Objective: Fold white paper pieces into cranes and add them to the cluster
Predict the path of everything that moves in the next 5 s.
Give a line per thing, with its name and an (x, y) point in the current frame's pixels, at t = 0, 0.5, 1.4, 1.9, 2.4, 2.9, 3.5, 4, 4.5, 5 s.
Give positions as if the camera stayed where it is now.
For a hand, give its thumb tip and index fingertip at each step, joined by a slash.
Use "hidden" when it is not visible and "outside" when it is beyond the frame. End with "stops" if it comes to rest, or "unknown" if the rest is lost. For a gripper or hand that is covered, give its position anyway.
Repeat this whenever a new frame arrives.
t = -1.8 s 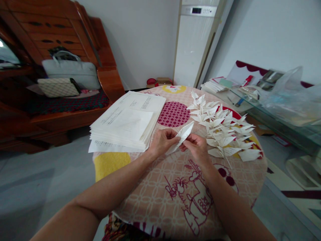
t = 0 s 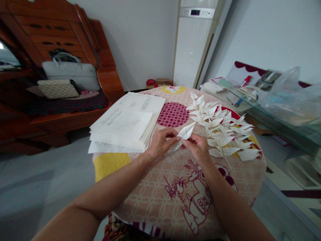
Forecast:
partly folded white paper crane: (185, 134) (184, 135) (184, 133) (183, 133) (180, 133) (179, 134) (179, 135) (178, 137) (180, 145) (180, 145)
left hand: (182, 137)/(178, 139) (182, 139)/(177, 139) (181, 137)/(178, 139) (181, 136)/(178, 138) (183, 138)/(181, 139) (183, 135)/(178, 138) (183, 136)/(178, 140) (182, 138)/(177, 141) (186, 144)/(175, 147) (186, 144)/(175, 147)

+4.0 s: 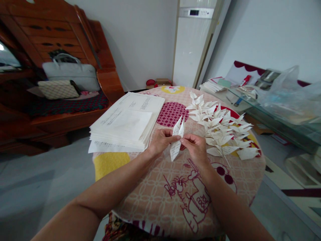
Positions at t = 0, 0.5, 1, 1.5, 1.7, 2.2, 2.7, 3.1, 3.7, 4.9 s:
partly folded white paper crane: (178, 136) (179, 144) (179, 144) (179, 147) (180, 146) (179, 146) (180, 146) (181, 150) (178, 141) (181, 140)
left hand: (181, 137)/(176, 141) (186, 143)/(174, 146) (185, 143)/(174, 146) (184, 147)/(178, 147) (185, 146)/(179, 146) (186, 143)/(178, 146) (188, 144)/(174, 147) (188, 149)/(176, 150) (185, 139)/(179, 141) (181, 134)/(179, 131)
right hand: (180, 138)/(181, 141) (180, 140)/(182, 141) (181, 137)/(182, 139) (185, 136)/(185, 139) (186, 136)/(185, 137) (184, 135)/(184, 138) (182, 138)/(182, 138) (190, 135)/(191, 138) (184, 137)/(184, 139) (182, 138)/(182, 140)

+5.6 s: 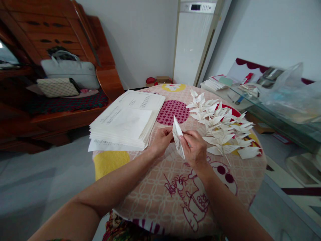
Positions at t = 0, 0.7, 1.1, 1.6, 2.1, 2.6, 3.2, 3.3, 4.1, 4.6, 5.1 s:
partly folded white paper crane: (178, 137) (180, 133) (180, 135) (181, 142) (182, 143) (182, 141) (180, 147) (180, 147) (180, 154) (179, 154) (177, 152)
left hand: (181, 131)/(181, 136) (183, 134)/(181, 138) (183, 132)/(180, 139) (184, 135)/(179, 141) (183, 135)/(181, 140) (183, 134)/(178, 140) (182, 134)/(176, 133) (181, 133)/(175, 132) (180, 136)/(175, 137) (181, 136)/(175, 137) (179, 133)/(172, 135)
right hand: (182, 137)/(178, 137) (183, 136)/(180, 140) (183, 137)/(180, 139) (179, 138)/(183, 139) (182, 137)/(185, 138) (182, 136)/(184, 138) (177, 144)/(177, 144) (176, 144)/(177, 145) (176, 150)/(177, 150) (175, 151)/(175, 151) (173, 149)/(175, 151)

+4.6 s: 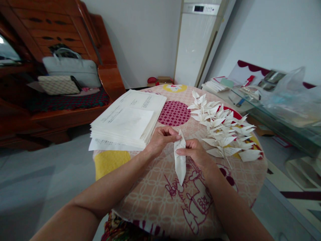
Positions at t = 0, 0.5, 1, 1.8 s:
left hand: (183, 138)/(177, 139) (181, 135)/(173, 136) (181, 135)/(174, 131) (184, 137)/(178, 141)

